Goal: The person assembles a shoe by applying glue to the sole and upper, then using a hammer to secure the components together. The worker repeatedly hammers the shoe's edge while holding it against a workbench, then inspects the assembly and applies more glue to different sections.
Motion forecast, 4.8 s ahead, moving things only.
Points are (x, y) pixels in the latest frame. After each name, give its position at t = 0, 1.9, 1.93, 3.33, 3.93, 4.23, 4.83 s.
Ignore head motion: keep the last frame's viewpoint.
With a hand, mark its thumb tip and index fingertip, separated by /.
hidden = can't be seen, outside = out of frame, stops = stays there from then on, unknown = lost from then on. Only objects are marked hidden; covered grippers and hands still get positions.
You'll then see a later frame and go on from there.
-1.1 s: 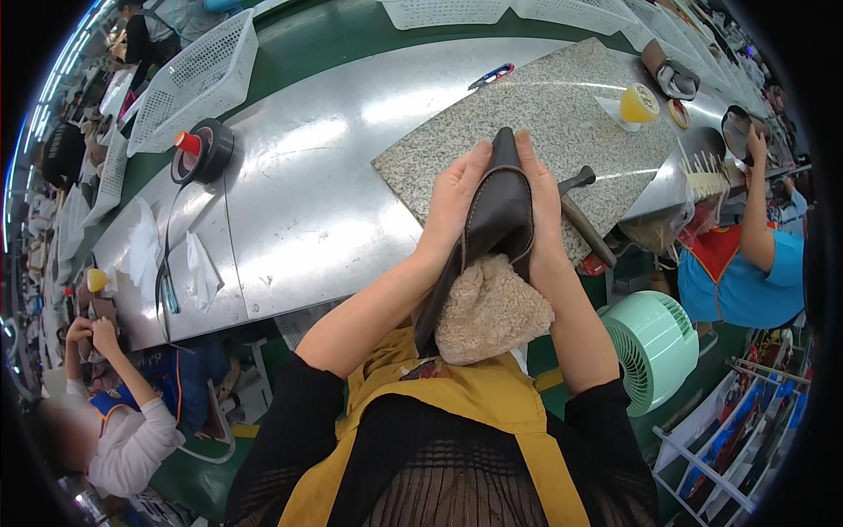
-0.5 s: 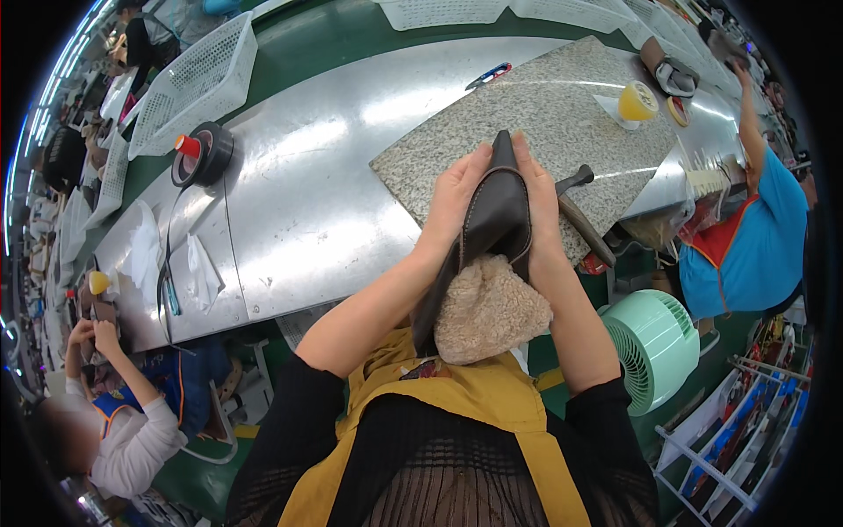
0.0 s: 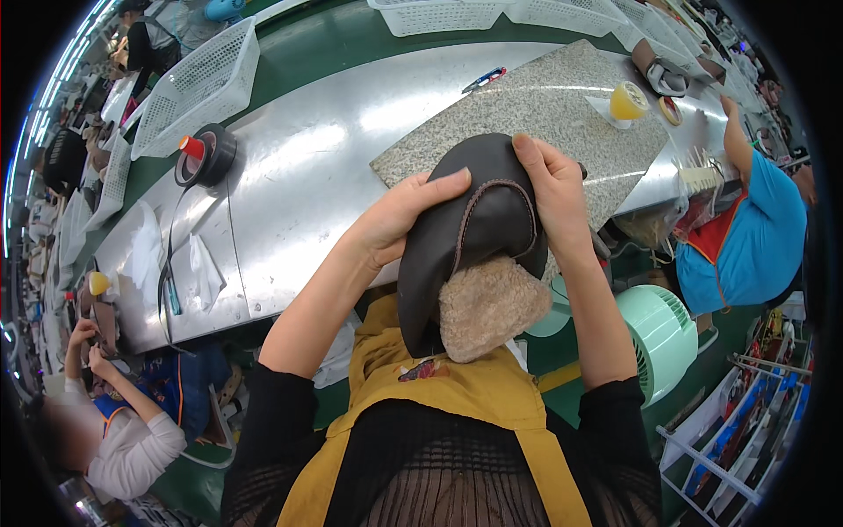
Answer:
brown shoe upper with dark toe and grey padded collar: (474, 240) (471, 186) (471, 186) (473, 183) (472, 183) (474, 162) (478, 300)
left hand: (459, 171)/(477, 188) (448, 272)/(465, 256) (448, 272)/(466, 256) (450, 263)/(465, 252) (449, 263)/(466, 252) (452, 236)/(476, 220) (407, 250)/(438, 219)
right hand: (517, 140)/(500, 153) (513, 281)/(489, 253) (515, 280)/(492, 252) (513, 248)/(495, 222) (516, 257)/(503, 230) (509, 254)/(506, 238) (532, 268)/(527, 241)

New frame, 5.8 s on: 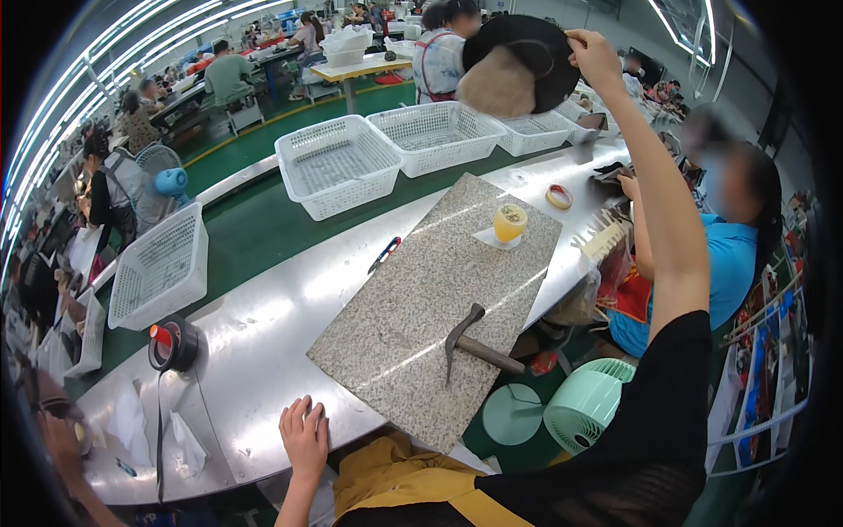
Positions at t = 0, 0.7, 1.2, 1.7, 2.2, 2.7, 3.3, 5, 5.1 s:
brown shoe upper with black tape and pale toe patch: hidden (233, 394) (232, 397) (386, 366) (387, 352) (387, 352) (387, 352) (399, 372) (399, 371)
yellow glue squeeze bottle: (508, 223) (508, 223) (508, 223) (508, 223) (508, 223) (510, 228) (556, 297) (447, 377) (454, 372)
cobbler's hammer with wooden handle: (477, 348) (466, 352) (470, 305) (469, 306) (479, 307) stops
left hand: (321, 423)/(317, 410) (322, 428)/(321, 413) (250, 422)/(236, 412) (340, 392)/(347, 378) (364, 286)/(393, 275) (468, 257)/(476, 253) (434, 268)/(440, 261) (398, 364)/(399, 339) (398, 364)/(399, 339)
right hand: (555, 44)/(558, 38) (496, 367)/(479, 340) (496, 305)/(483, 284) (497, 312)/(484, 292) (513, 229)/(521, 206) (501, 229)/(511, 203) (577, 278)/(545, 274) (447, 391)/(437, 345) (452, 386)/(443, 339)

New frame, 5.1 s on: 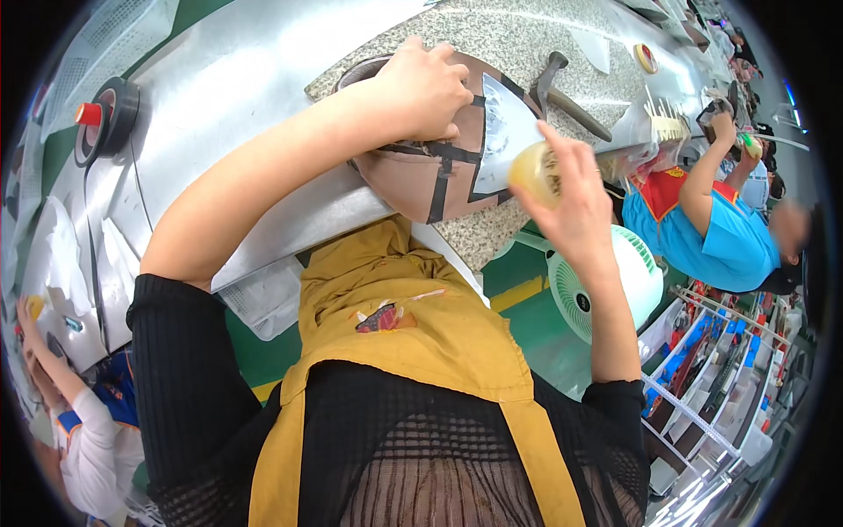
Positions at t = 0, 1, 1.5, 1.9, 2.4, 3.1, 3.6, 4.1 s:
yellow glue squeeze bottle: (537, 174) (510, 73) (561, 145) (533, 83) (547, 94) (559, 154) (640, 87) (612, 49)
right hand: (516, 188)/(537, 124) (494, 90)/(512, 35) (543, 159)/(561, 99) (516, 97)/(531, 36) (523, 109)/(545, 47) (530, 173)/(555, 112) (625, 85)/(647, 69) (589, 47)/(617, 30)

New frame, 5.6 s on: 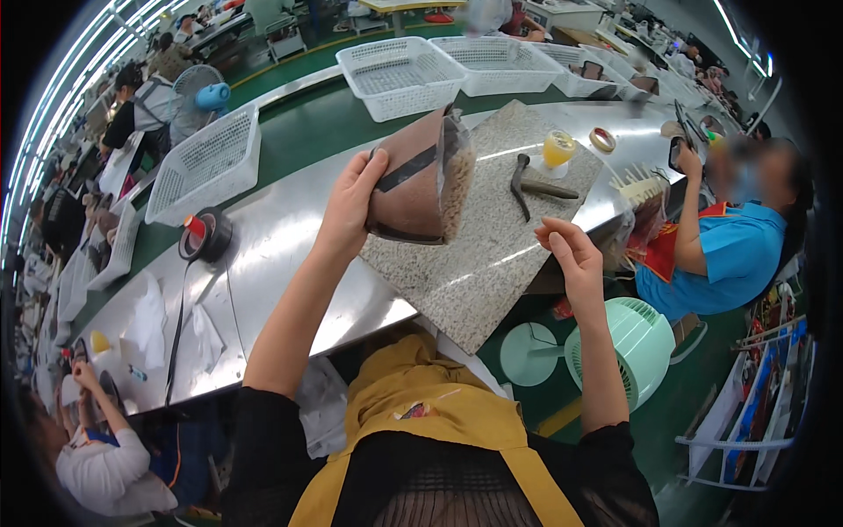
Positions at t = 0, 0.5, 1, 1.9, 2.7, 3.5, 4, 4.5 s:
brown shoe upper with black tape and pale toe patch: (419, 178) (442, 226) (461, 245) (457, 267) (476, 235) (475, 216) (529, 371) (519, 393)
left hand: (378, 152)/(392, 157) (399, 205)/(414, 208) (388, 203)/(412, 212) (413, 216)/(432, 227) (408, 198)/(429, 203) (388, 184)/(409, 189) (538, 330)/(538, 330) (498, 367)/(482, 376)
right hand: (553, 236)/(544, 220) (470, 223)/(498, 166) (531, 252)/(524, 226) (513, 272)/(502, 265) (576, 240)/(567, 234) (535, 280)/(520, 267) (556, 313)/(535, 316) (544, 370)/(548, 367)

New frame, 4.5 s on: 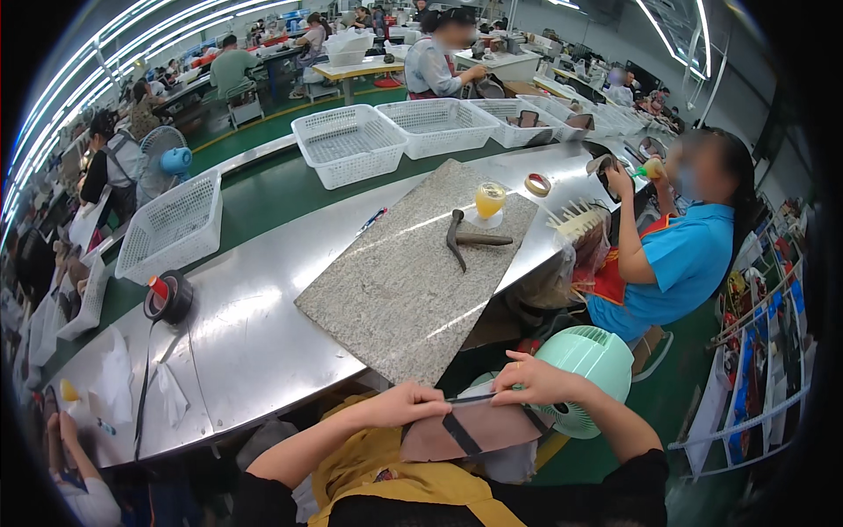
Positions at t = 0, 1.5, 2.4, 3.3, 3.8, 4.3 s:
brown shoe upper with black tape and pale toe patch: (474, 431) (447, 410) (428, 408) stops
left hand: (448, 408)/(434, 420) (434, 398)/(431, 390) (411, 388)/(413, 385) stops
right hand: (495, 406)/(500, 403) (462, 389)/(461, 382) (446, 389)/(448, 382) stops

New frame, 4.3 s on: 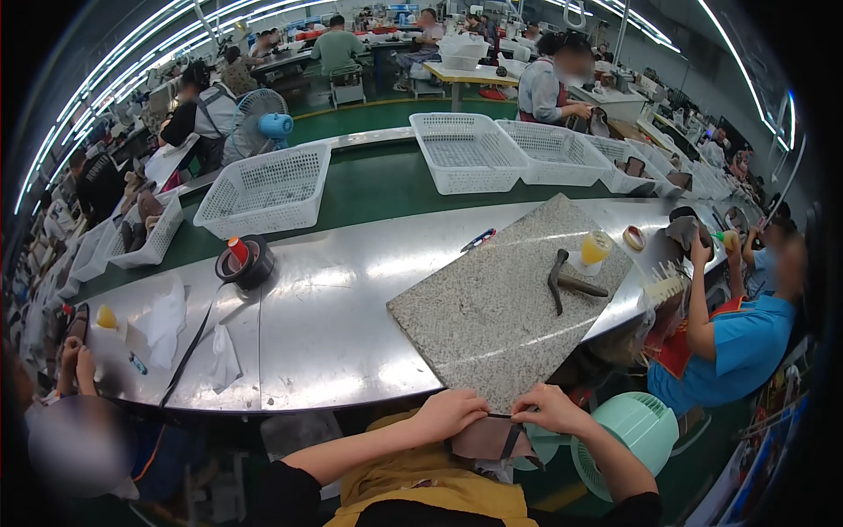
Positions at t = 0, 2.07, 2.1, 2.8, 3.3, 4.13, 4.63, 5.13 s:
brown shoe upper with black tape and pale toe patch: (490, 440) (503, 430) stops
cobbler's hammer with wooden handle: (572, 282) (572, 282) (572, 282) (572, 282) (567, 284) (561, 298) (563, 372) (535, 312)
left hand: (484, 416)/(484, 411) (509, 406)/(506, 400) (508, 406)/(505, 399) (496, 408)/(502, 402) (508, 409)/(514, 402) (505, 418)/(516, 407) stops
right hand: (515, 421)/(515, 416) (522, 403)/(525, 399) (521, 402)/(525, 398) (517, 406)/(521, 400) (562, 298)/(562, 276) (560, 304)/(563, 295) (559, 376)/(559, 385) (529, 317)/(529, 325)

